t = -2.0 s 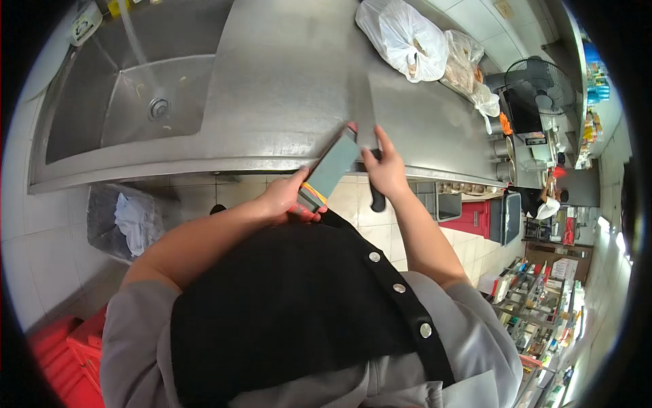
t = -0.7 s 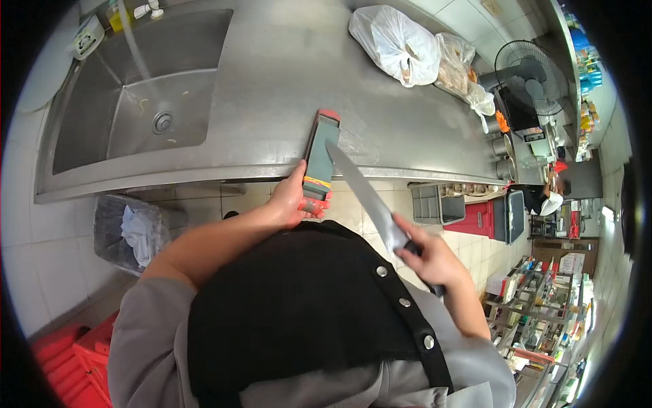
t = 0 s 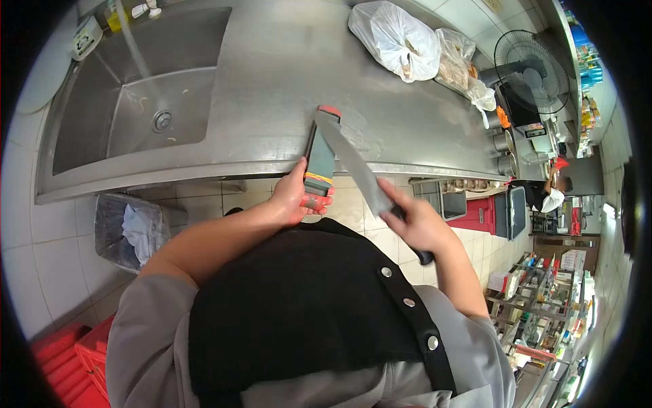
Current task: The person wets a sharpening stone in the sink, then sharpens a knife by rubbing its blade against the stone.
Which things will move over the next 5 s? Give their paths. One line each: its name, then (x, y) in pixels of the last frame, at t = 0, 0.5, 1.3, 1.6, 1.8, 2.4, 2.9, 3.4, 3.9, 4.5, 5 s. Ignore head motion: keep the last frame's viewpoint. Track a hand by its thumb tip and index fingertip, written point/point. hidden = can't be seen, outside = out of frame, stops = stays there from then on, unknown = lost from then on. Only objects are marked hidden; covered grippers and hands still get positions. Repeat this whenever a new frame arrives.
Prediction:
black-handled chef's knife: (369, 187) (383, 208) (381, 199) (364, 164) (375, 191) (345, 146) (351, 153) (335, 159) (338, 123) (357, 122) (345, 147)
right hand: (385, 217)/(382, 178) (404, 248)/(401, 209) (401, 239)/(399, 200) (378, 199)/(377, 162) (393, 233)/(392, 193) (356, 176)/(357, 142) (361, 179)/(363, 144) (348, 185)/(348, 150) (342, 141)/(348, 114) (357, 137)/(368, 114) (353, 170)/(356, 140)

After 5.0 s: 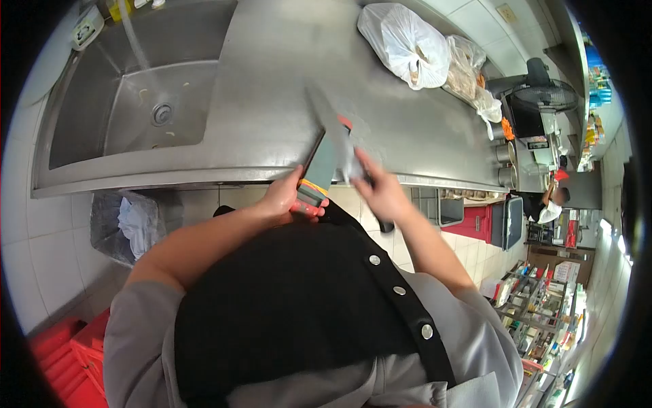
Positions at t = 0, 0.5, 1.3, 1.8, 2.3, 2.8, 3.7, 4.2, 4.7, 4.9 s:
black-handled chef's knife: (346, 156) (343, 147) (349, 170) (347, 142) (343, 137) (338, 149) (323, 168) (343, 186) (353, 189) (351, 149)
right hand: (353, 181)/(359, 150) (352, 169)/(355, 136) (378, 218)/(373, 189) (365, 181)/(366, 159) (364, 183)/(364, 157) (363, 194)/(361, 168) (368, 204)/(354, 182) (381, 228)/(370, 201) (377, 237)/(374, 208) (368, 191)/(367, 161)

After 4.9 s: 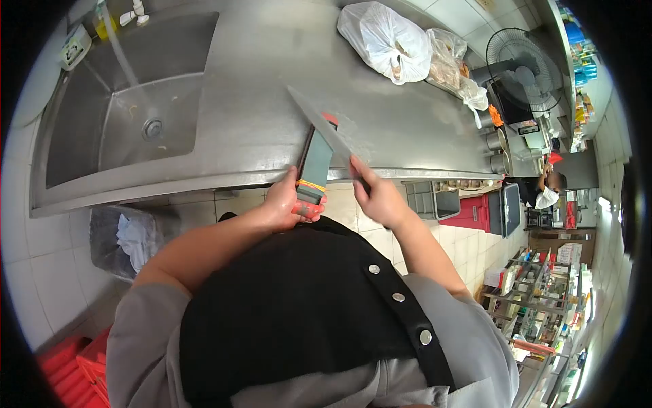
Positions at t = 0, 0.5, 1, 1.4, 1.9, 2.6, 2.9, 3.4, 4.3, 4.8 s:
black-handled chef's knife: (338, 147) (354, 186) (354, 195) (370, 214) (362, 205) (359, 191) (346, 153) (353, 163) (370, 198) (384, 224)
right hand: (359, 187)/(355, 157) (375, 231)/(372, 203) (377, 230)/(374, 203) (398, 255)/(393, 225) (387, 247)/(384, 218) (384, 237)/(380, 208) (364, 193)/(364, 165) (373, 206)/(373, 178) (397, 243)/(392, 213) (415, 267)/(410, 235)

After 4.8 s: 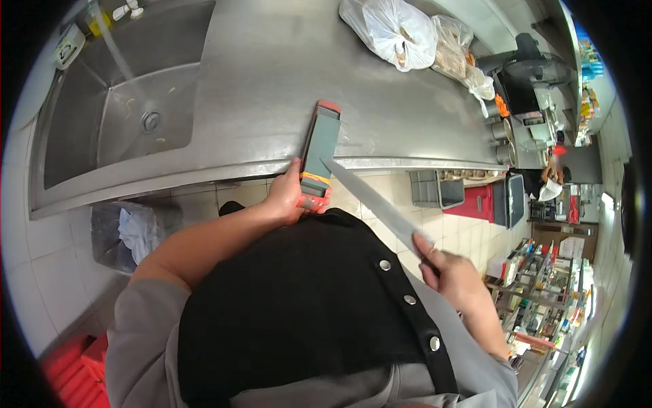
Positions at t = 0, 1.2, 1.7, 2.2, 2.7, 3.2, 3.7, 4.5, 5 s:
black-handled chef's knife: (390, 217) (383, 193) (373, 180) (378, 207) (379, 201) (368, 183) (365, 177) (335, 145) (313, 131)
right hand: (421, 262)/(417, 230) (407, 245)/(406, 214) (389, 228)/(391, 196) (401, 255)/(400, 225) (406, 240)/(402, 213) (394, 222)/(389, 194) (391, 217)/(387, 188) (363, 186)/(359, 156) (336, 160)/(333, 129)

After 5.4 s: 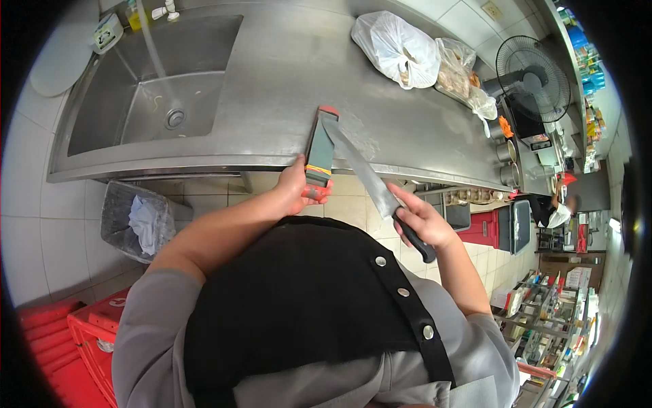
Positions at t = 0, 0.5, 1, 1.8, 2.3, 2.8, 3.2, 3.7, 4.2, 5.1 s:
black-handled chef's knife: (374, 186) (390, 203) (395, 200) (398, 197) (396, 204) (407, 190) (395, 195) (367, 169) (364, 176) (364, 193)
left hand: (300, 156)/(324, 173) (298, 155)/(319, 173) (292, 154)/(310, 174) stops
right hand: (401, 213)/(389, 188) (414, 225)/(400, 200) (420, 218)/(405, 194) (425, 214)/(408, 192) (425, 214)/(408, 193) (435, 208)/(416, 187) (421, 211)/(405, 185) (388, 191)/(379, 165) (384, 199)/(375, 173) (390, 218)/(379, 194)

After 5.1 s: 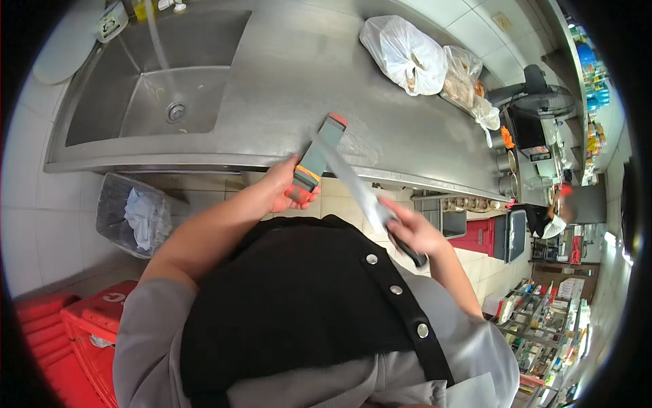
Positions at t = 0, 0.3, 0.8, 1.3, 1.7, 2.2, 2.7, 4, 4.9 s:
black-handled chef's knife: (366, 200) (350, 155) (342, 149) (342, 128) (341, 139) (365, 182) (383, 215) (342, 161) (400, 196)
right hand: (390, 227)/(381, 202) (358, 179)/(358, 158) (356, 169)/(355, 146) (348, 146)/(352, 127) (348, 154)/(352, 132) (388, 206)/(380, 179) (417, 242)/(402, 216) (358, 182)/(357, 159) (438, 240)/(421, 211)

